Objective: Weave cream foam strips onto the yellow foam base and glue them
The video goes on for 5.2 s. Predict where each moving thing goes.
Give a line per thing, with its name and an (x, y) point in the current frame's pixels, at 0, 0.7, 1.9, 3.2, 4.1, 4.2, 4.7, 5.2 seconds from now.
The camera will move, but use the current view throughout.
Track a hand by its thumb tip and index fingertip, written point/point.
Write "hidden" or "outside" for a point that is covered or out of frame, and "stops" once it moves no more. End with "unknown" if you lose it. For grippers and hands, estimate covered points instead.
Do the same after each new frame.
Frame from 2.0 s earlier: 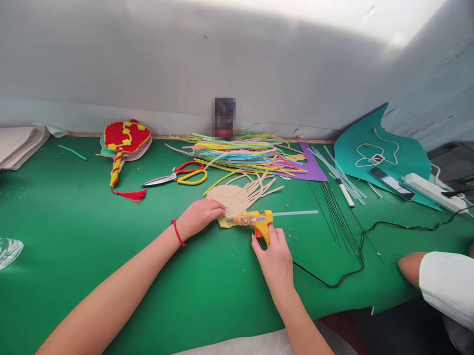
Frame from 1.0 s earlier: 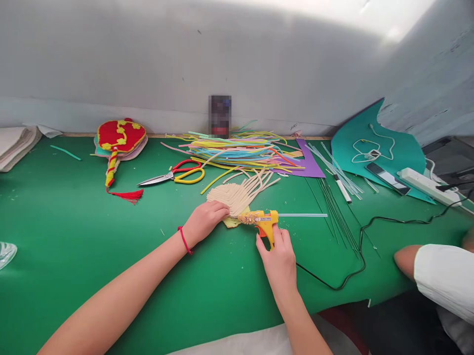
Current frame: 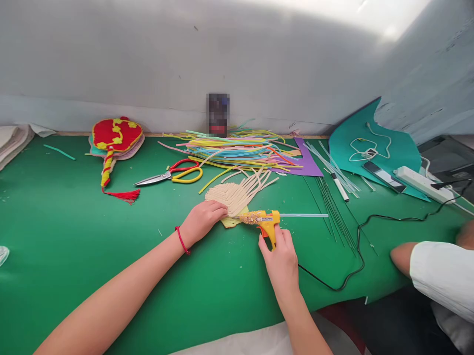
yellow hot glue gun: (265, 222) (267, 221) (303, 180) stops
left hand: (226, 215)/(227, 216) (226, 215)/(227, 216) (224, 213)/(224, 214) (225, 213)/(223, 214) (240, 240)/(229, 216) stops
right hand: (264, 234)/(272, 222) (266, 233)/(273, 221) (298, 182)/(311, 183) (240, 224)/(234, 215) (235, 233)/(232, 207) (235, 233)/(232, 207) (234, 235)/(228, 210) (233, 233)/(227, 210)

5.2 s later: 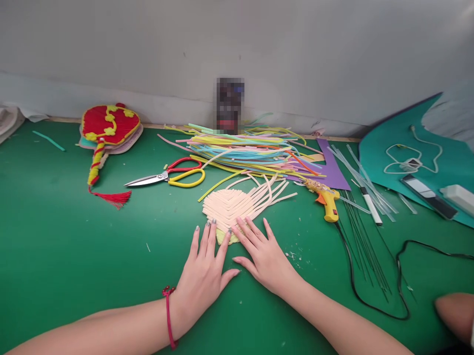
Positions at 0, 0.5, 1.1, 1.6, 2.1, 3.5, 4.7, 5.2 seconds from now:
cream foam strip: (218, 155) (218, 155) (218, 155) (218, 155) (218, 155) (218, 155) (223, 145) (259, 165)
left hand: (240, 269)/(230, 231) (242, 270)/(230, 231) (242, 261)/(234, 225) (242, 264)/(238, 230) (239, 263)/(239, 229) (240, 260)/(234, 225) (206, 155)/(206, 157) (213, 188)/(214, 185)
right hand: (234, 256)/(230, 227) (234, 255)/(235, 222) (237, 249)/(244, 216) (238, 248)/(242, 217) (238, 248)/(240, 217) (242, 241)/(246, 211) (273, 214)/(269, 200) (286, 216)/(278, 208)

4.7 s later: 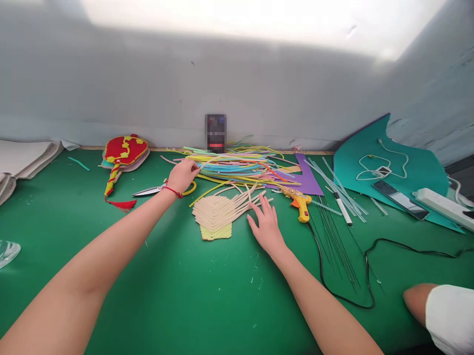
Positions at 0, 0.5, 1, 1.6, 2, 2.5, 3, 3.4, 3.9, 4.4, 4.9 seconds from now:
cream foam strip: (210, 162) (231, 175) (224, 243) (233, 241) (236, 235) stops
left hand: (197, 170)/(197, 171) (197, 193)/(199, 192) (199, 248)/(208, 246) (196, 246)/(207, 238) (214, 270)/(209, 239) (214, 265)/(208, 234) (214, 262)/(208, 234) (215, 263)/(209, 234) (215, 263)/(208, 233) (215, 260)/(209, 233) (214, 258)/(209, 233)
right hand: (250, 215)/(248, 204) (254, 214)/(248, 208) (224, 244)/(223, 241) (222, 246)/(222, 251) (222, 238)/(220, 241) (220, 238)/(220, 243) (220, 238)/(221, 244) (221, 237)/(221, 243) (220, 236)/(221, 241) (217, 234)/(215, 237) (214, 232)/(214, 234)

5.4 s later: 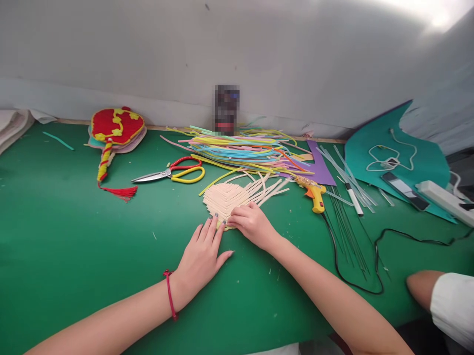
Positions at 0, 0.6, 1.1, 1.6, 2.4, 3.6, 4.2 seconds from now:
yellow hot glue gun: (314, 191) (314, 191) (314, 191) (314, 191) (314, 191) (343, 188) (278, 215)
left hand: (230, 250)/(223, 224) (231, 250)/(224, 224) (230, 250)/(228, 226) (231, 251)/(229, 226) (230, 249)/(227, 225) (215, 234)/(216, 217) (218, 216)/(215, 216)
right hand: (227, 221)/(229, 224) (243, 214)/(236, 217) (254, 220)/(242, 216) (249, 242)/(238, 218) (251, 233)/(241, 212) (339, 197)/(341, 200) (266, 224)/(281, 220)

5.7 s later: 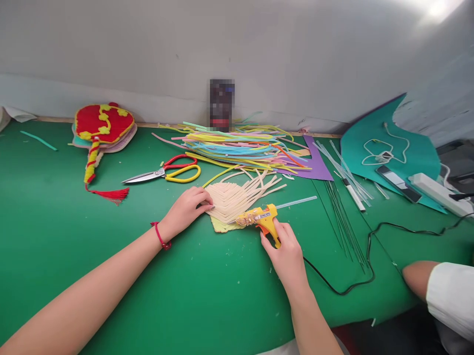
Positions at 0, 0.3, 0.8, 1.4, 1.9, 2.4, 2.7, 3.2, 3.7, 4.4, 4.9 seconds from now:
yellow hot glue gun: (263, 219) (264, 219) (274, 216) (286, 215) (247, 216) (244, 215) (245, 215) (255, 221) (261, 223) (320, 200) (322, 201)
right hand: (265, 233)/(267, 217) (267, 232)/(268, 218) (275, 230)/(279, 216) (283, 230)/(291, 216) (256, 229)/(255, 214) (254, 229)/(252, 212) (256, 229)/(253, 213) (265, 236)/(263, 219) (269, 238)/(269, 220) (311, 204)/(327, 204) (254, 201)/(246, 198)

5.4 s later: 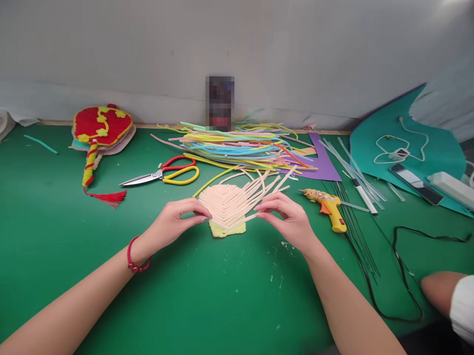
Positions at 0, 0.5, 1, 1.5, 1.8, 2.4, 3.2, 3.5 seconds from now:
left hand: (207, 218)/(208, 220) (208, 220)/(208, 222) (207, 219)/(207, 221) (222, 249)/(218, 219) (226, 259)/(223, 228) (228, 257)/(227, 225) stops
right hand: (259, 214)/(256, 212) (251, 216)/(249, 218) (248, 214)/(246, 217) (247, 213)/(246, 218) (247, 214)/(246, 217) (247, 215)/(245, 218) (240, 248)/(234, 223) (238, 248)/(233, 223)

